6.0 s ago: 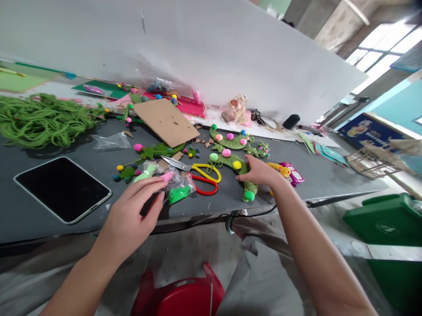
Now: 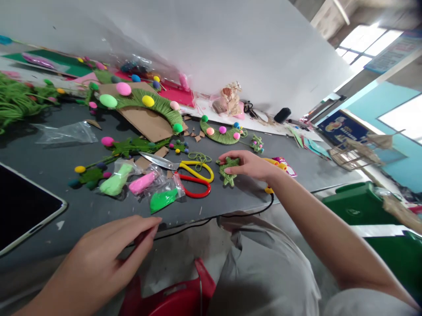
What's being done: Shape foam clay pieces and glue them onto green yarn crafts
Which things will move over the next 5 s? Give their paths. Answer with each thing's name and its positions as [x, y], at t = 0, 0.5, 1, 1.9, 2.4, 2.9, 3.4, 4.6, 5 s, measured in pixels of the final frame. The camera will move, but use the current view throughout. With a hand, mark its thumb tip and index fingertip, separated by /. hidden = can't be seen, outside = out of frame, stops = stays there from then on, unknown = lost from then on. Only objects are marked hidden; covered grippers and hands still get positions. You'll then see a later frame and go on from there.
green yarn star: [232, 162] [239, 170] [196, 184] stops
bag of dark green foam clay: [164, 199] [164, 199] [164, 199] [164, 199] [168, 197] [169, 205] [175, 212] [170, 208] [170, 207]
small green foam clay piece: hidden hidden hidden hidden hidden hidden hidden [215, 184] [205, 192]
left hand: [150, 235]/[159, 223] [161, 228]/[167, 223] [148, 207]/[157, 195] [155, 206]/[166, 193] [175, 198]/[176, 176] [174, 207]/[180, 183] [173, 216]/[184, 193] [170, 212]/[177, 201] [171, 213]/[177, 199]
right hand: [224, 170]/[219, 162] [230, 171]/[227, 161] [195, 186]/[192, 175] [198, 197]/[203, 184] [204, 196]/[204, 184] [192, 209]/[186, 201] [181, 215]/[182, 214] [214, 177]/[209, 194] [194, 203]/[185, 200]

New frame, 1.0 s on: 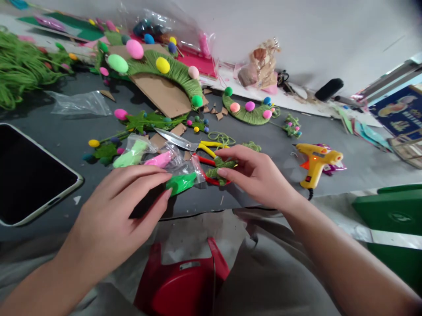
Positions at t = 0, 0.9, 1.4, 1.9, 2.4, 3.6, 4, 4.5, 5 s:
bag of dark green foam clay: [183, 182] [183, 182] [185, 180] [187, 190] [193, 199] [188, 194] [188, 194] [188, 195] [189, 202]
small green foam clay piece: hidden hidden hidden hidden hidden [248, 170] [233, 180] [217, 191] [216, 188]
left hand: [163, 190]/[173, 177] [171, 189]/[184, 176] [193, 183]/[194, 157] [192, 193]/[200, 166] [191, 203]/[206, 178] [187, 198]/[196, 187] [189, 200]/[196, 184] [190, 200]/[197, 188] [193, 204]/[201, 195]
right hand: [217, 171]/[213, 157] [219, 183]/[226, 169] [228, 184]/[228, 169] [214, 199]/[207, 188] [200, 204]/[201, 202] [249, 160]/[238, 182] [217, 192]/[206, 187] [207, 200]/[205, 190] [200, 209]/[199, 200]

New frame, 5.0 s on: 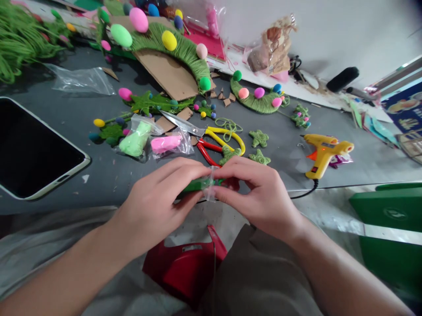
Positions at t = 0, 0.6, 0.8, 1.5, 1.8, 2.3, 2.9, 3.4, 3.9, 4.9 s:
bag of dark green foam clay: [198, 184] [186, 172] [183, 172] [187, 161] [187, 161] [187, 161] [187, 161] [187, 161] [187, 161] hidden
small green foam clay piece: [225, 171] [224, 168] [228, 167] [229, 167] [229, 167] [230, 167] [225, 177] [227, 168] [219, 187] [224, 164]
left hand: [200, 188]/[210, 178] [193, 178]/[190, 151] [201, 182]/[188, 147] [206, 198]/[207, 194] [196, 189]/[201, 180] [194, 189]/[205, 183] [195, 189]/[206, 185] [200, 188]/[209, 174] [214, 184]/[221, 177] [232, 157]/[233, 165]
right hand: [208, 191]/[208, 183] [229, 168]/[224, 165] [233, 165]/[221, 162] [222, 180]/[221, 175] [232, 168]/[219, 160] [231, 170]/[217, 163] [219, 182]/[215, 177] [226, 174]/[214, 164] [214, 190]/[214, 186] [255, 181]/[254, 181]

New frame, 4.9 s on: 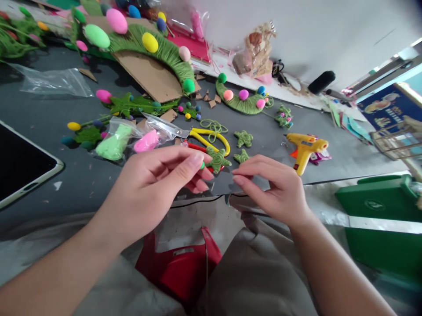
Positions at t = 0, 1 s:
small green foam clay piece: [202, 165] [211, 137]
left hand: [209, 158]/[212, 166] [214, 136]/[216, 140]
right hand: [237, 180]/[235, 180] [290, 149]/[285, 148]

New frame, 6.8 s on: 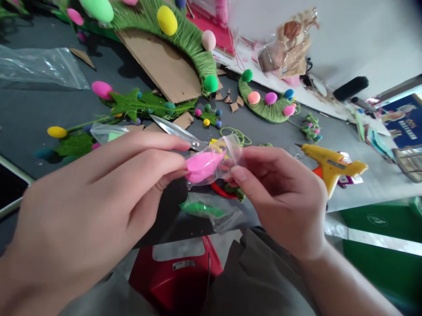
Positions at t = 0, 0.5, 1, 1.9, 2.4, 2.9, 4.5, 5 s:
bag of dark green foam clay: [206, 210] [217, 208] [177, 169] [150, 156] stops
bag of pink foam clay: [206, 164] [242, 138] [231, 166] [224, 194] [231, 203] [230, 203] [183, 182] [183, 182]
right hand: [234, 171]/[236, 157] [269, 150]/[275, 144] [256, 169]/[268, 161] [248, 207]/[249, 196] [247, 202]/[262, 201] [232, 218]/[232, 203] [257, 197]/[261, 197] [261, 195]/[255, 193]

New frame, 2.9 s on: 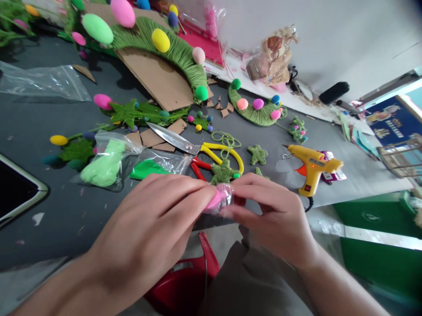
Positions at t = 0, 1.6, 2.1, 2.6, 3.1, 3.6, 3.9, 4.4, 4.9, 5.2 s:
bag of pink foam clay: [218, 198] [177, 182] [177, 182] [177, 182] [177, 182] [184, 182] [189, 182] [205, 195] [217, 200] [194, 171]
small pink foam clay piece: hidden [245, 191] [245, 190] [250, 185] [252, 195] [247, 199] [224, 201] hidden hidden hidden
left hand: [192, 202]/[216, 192] [210, 228]/[225, 239] [184, 208]/[201, 217] [169, 196]/[199, 184] [221, 190]/[242, 181] [219, 193]/[234, 175] [168, 192]/[196, 166] [188, 194]/[208, 190] [194, 194]/[217, 190] [172, 180]/[197, 167]
right hand: [220, 212]/[220, 198] [243, 193]/[246, 192] [247, 191]/[241, 190] [251, 186]/[242, 184] [245, 197]/[247, 194] [242, 199]/[242, 199] [226, 201]/[220, 200] [222, 202]/[214, 198] [225, 198]/[224, 202] [247, 183]/[244, 182]

